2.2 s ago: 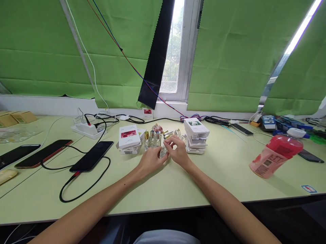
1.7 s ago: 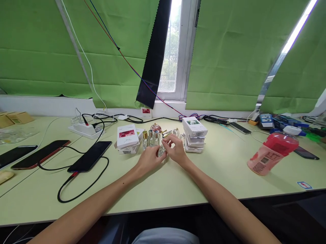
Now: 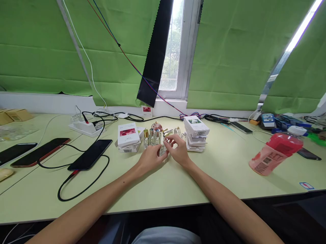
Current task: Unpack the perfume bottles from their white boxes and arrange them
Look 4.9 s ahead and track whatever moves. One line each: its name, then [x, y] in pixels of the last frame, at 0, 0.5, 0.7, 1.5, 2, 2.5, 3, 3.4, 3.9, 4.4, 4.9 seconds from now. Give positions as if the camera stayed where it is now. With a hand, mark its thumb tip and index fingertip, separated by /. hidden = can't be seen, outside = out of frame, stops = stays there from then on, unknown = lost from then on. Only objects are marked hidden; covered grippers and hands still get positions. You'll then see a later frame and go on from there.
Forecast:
silver perfume cap: hidden hidden hidden hidden hidden hidden hidden [163, 133] [166, 135] [171, 131] [174, 134]
right hand: [166, 142]/[164, 141] [165, 143]/[164, 139] [169, 138]/[167, 136] [177, 141]/[170, 135] [168, 132]/[164, 133] [166, 135]/[165, 135] [167, 136]/[165, 135] [168, 134]/[164, 136] [167, 137]/[163, 134] [174, 131]/[169, 126] [171, 134]/[170, 131]

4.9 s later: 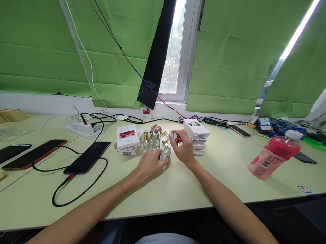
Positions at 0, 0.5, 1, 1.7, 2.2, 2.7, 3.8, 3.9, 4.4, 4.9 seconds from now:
silver perfume cap: [175, 136] [172, 135] [167, 141] [167, 143] [167, 143] [166, 143] stops
right hand: [171, 136]/[170, 134] [171, 136]/[169, 136] [166, 140]/[169, 144] [164, 144]/[170, 147] [163, 143]/[173, 147] [163, 147]/[167, 147] [162, 147]/[169, 147] [162, 147]/[171, 147] [164, 144]/[160, 143] [163, 145]/[166, 146]

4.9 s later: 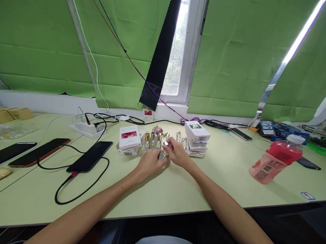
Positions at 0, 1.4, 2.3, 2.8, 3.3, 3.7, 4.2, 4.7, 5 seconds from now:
clear glass perfume bottle: [163, 154] [163, 149] [163, 144] [163, 143] [163, 143] [163, 143] [168, 143] [172, 143] [168, 144]
silver perfume cap: [166, 144] [165, 141] [164, 137] [164, 137] [164, 137] [164, 137] [168, 136] [172, 137] [168, 137]
glass perfume bottle with gold cap: [147, 142] [147, 142] [147, 142] [147, 142] [147, 142] [148, 140] [151, 140] [155, 143] [151, 142]
glass perfume bottle with silver cap: [153, 142] [153, 142] [153, 142] [153, 142] [153, 142] [153, 140] [158, 141] [161, 141] [157, 141]
glass perfume bottle with silver cap: [158, 142] [158, 142] [158, 142] [158, 142] [158, 142] [158, 142] [163, 142] [166, 142] [162, 143]
left hand: [167, 156]/[159, 161] [166, 156]/[157, 161] [164, 158]/[160, 164] [157, 154]/[156, 150] [155, 158]/[152, 147] [158, 155]/[154, 143] [161, 156]/[157, 142] [163, 159]/[163, 145] [159, 158]/[158, 144]
right hand: [164, 146]/[167, 147] [163, 145]/[166, 144] [163, 148]/[164, 140] [162, 148]/[164, 139] [162, 148]/[164, 139] [162, 148]/[165, 139] [169, 146]/[168, 137] [171, 147]/[174, 135] [167, 150]/[170, 137]

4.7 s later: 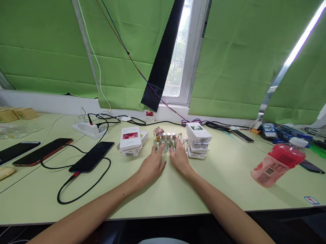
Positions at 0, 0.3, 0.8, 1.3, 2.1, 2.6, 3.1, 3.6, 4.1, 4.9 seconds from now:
clear glass perfume bottle: [173, 144] [169, 145] [167, 146] [164, 147] [159, 148] [158, 149] [158, 149] [156, 150] [154, 151] [152, 152]
silver perfume cap: [174, 138] [169, 138] [167, 139] [166, 140] hidden hidden hidden hidden hidden hidden
glass perfume bottle with gold cap: [157, 144] [153, 143] [150, 143] [150, 140] stops
glass perfume bottle with silver cap: [162, 142] [158, 142] [155, 142] [155, 141] [156, 139] [155, 138] [155, 138] hidden hidden hidden
glass perfume bottle with silver cap: [168, 143] [164, 144] [161, 145] [159, 144] [158, 142] [158, 141] [155, 141] [155, 141] [154, 142] [153, 143]
left hand: [164, 160]/[165, 146] [160, 159]/[160, 145] [158, 156]/[155, 146] [157, 156]/[155, 145] [157, 158]/[155, 160] [158, 158]/[155, 159] [156, 157]/[153, 161] [155, 156]/[152, 162] [156, 159]/[155, 160] [159, 162]/[159, 164]
right hand: [172, 148]/[175, 136] [168, 151]/[171, 138] [164, 154]/[168, 139] [162, 156]/[164, 140] [161, 160]/[162, 143] [167, 153]/[167, 139] [163, 157]/[162, 140] [161, 158]/[160, 137] [161, 158]/[158, 144] [165, 146]/[163, 135]

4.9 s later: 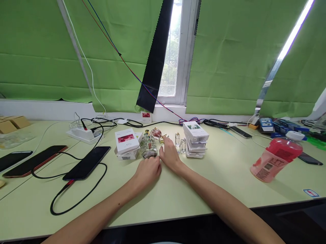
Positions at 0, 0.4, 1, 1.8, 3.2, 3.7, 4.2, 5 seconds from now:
round pink perfume bottle: [156, 134] [156, 134] [156, 134] [157, 136] [161, 147] stops
gold perfume cap: [161, 141] [161, 141] [161, 141] [161, 141] [161, 141] [178, 178] [172, 145] hidden
left hand: [157, 164]/[157, 166] [160, 165]/[158, 168] [162, 168]/[161, 170] [163, 167]/[162, 169] [167, 163]/[162, 169] [166, 163]/[162, 170] [165, 164]/[162, 169] [165, 164]/[167, 159]
right hand: [163, 147]/[160, 136] [157, 138]/[162, 127] [154, 137]/[158, 135] [157, 139]/[161, 139] [165, 152]/[167, 151] [186, 177]/[181, 179] [178, 155]/[175, 154] [169, 149]/[168, 148]

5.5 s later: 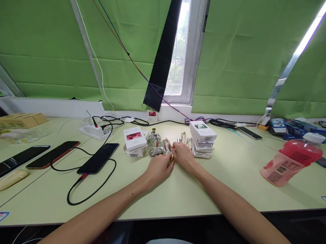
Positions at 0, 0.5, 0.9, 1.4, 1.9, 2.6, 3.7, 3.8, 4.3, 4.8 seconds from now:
right hand: [174, 149]/[174, 150] [174, 152]/[173, 153] [174, 151]/[173, 153] [173, 137]/[170, 139] [166, 137]/[163, 139] [166, 140]/[164, 139] [166, 140]/[163, 142] stops

